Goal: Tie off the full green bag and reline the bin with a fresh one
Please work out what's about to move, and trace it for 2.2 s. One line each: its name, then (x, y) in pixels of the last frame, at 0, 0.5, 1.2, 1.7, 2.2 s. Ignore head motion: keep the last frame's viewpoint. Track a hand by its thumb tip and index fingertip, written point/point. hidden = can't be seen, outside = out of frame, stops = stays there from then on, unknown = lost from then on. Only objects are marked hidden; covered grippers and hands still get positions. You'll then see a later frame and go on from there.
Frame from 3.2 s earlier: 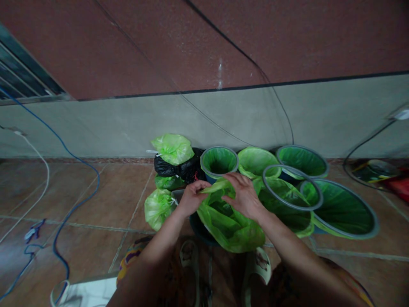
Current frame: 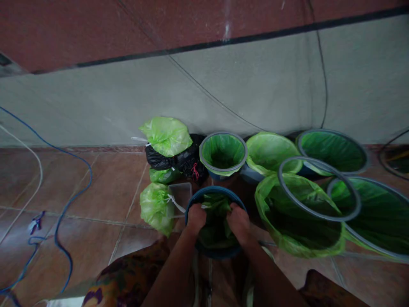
left hand: (206, 210)/(207, 213) (187, 203)/(191, 200) (191, 204)/(197, 196) (205, 198)/(209, 198) (207, 196)/(208, 199)
right hand: (231, 211)/(228, 211) (240, 213)/(241, 195) (220, 199)/(220, 198) (213, 199)/(213, 196) (216, 194)/(216, 195)

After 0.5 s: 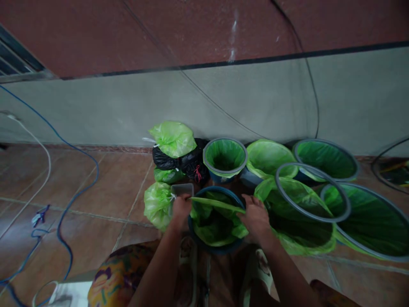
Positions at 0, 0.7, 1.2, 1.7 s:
left hand: (189, 201)/(193, 199) (193, 202)/(199, 195) (206, 197)/(210, 198) (208, 195)/(209, 198)
right hand: (238, 212)/(240, 196) (221, 199)/(220, 198) (215, 197)/(214, 196) (217, 193)/(217, 195)

